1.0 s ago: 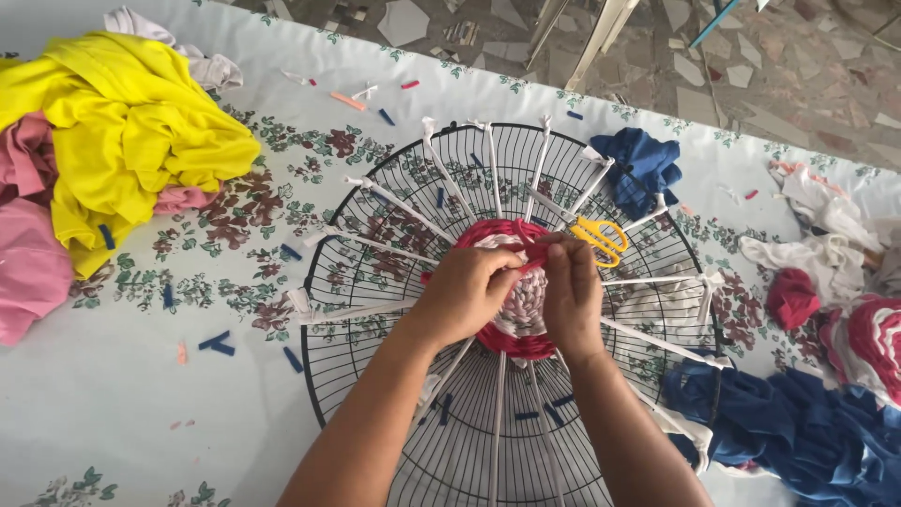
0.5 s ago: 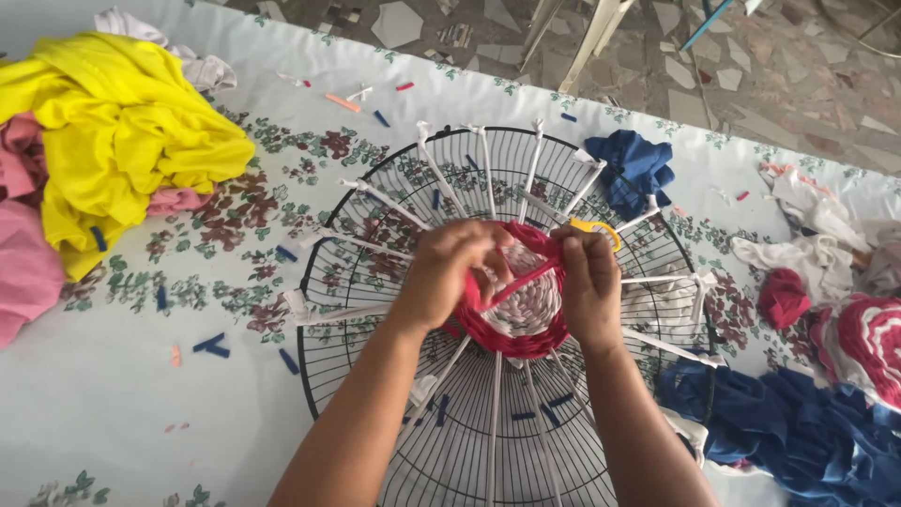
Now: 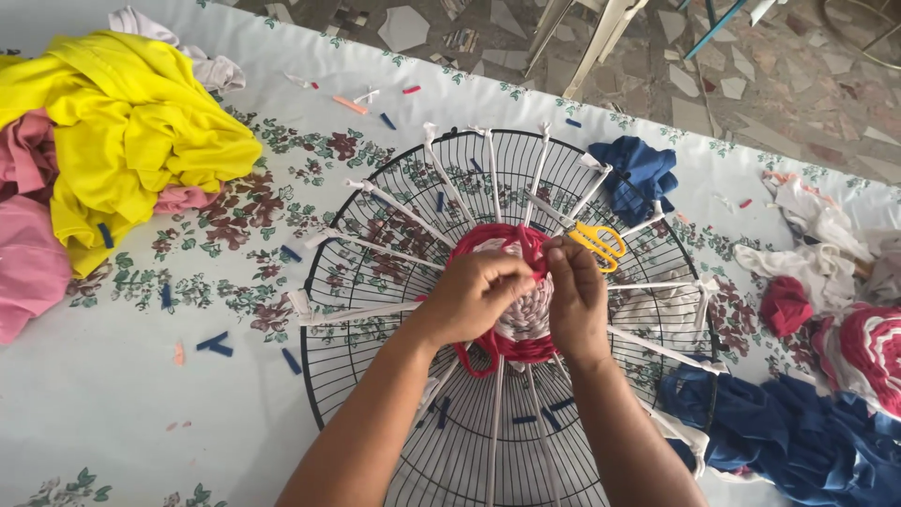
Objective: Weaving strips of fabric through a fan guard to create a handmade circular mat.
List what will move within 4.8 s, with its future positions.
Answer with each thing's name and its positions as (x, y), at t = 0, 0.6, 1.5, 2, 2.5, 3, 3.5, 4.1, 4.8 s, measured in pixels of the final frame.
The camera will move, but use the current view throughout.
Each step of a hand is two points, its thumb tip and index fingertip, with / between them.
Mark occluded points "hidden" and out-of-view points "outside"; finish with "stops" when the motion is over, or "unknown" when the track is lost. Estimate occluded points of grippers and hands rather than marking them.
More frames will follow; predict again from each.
red fabric strip: (534, 258) (530, 258) (536, 259) (537, 257) (537, 253) (505, 255) (509, 259) (499, 266) (501, 258)
left hand: (529, 278)/(536, 288) (522, 260)/(530, 265) (502, 275)/(515, 275) (533, 284)/(519, 258) (518, 272)/(498, 275) (477, 265)/(472, 263) (496, 267)/(498, 265) (483, 274)/(486, 264) (485, 279)/(497, 267)
right hand: (554, 252)/(539, 266) (531, 272)/(547, 268) (559, 253)/(549, 258) (560, 253)/(549, 262) (551, 254)/(542, 262) (547, 252)/(540, 258) (531, 254)/(520, 258) (535, 234)/(529, 240) (519, 249)/(512, 255)

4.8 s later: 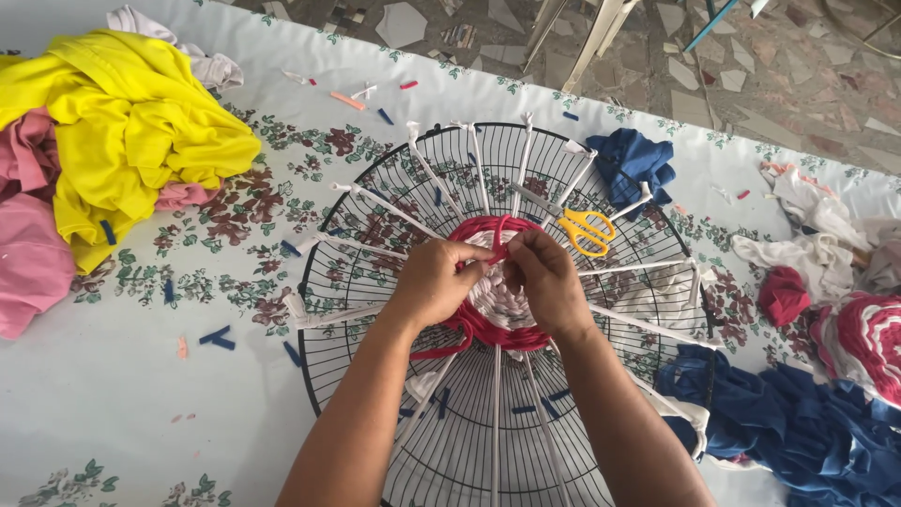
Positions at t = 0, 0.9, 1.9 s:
red fabric strip: (497, 253) (495, 253) (471, 266)
left hand: (482, 274)/(492, 262) (475, 270)/(486, 259) (465, 281)/(461, 284)
right hand: (514, 244)/(507, 250) (511, 253)/(513, 236) (478, 272)/(476, 264)

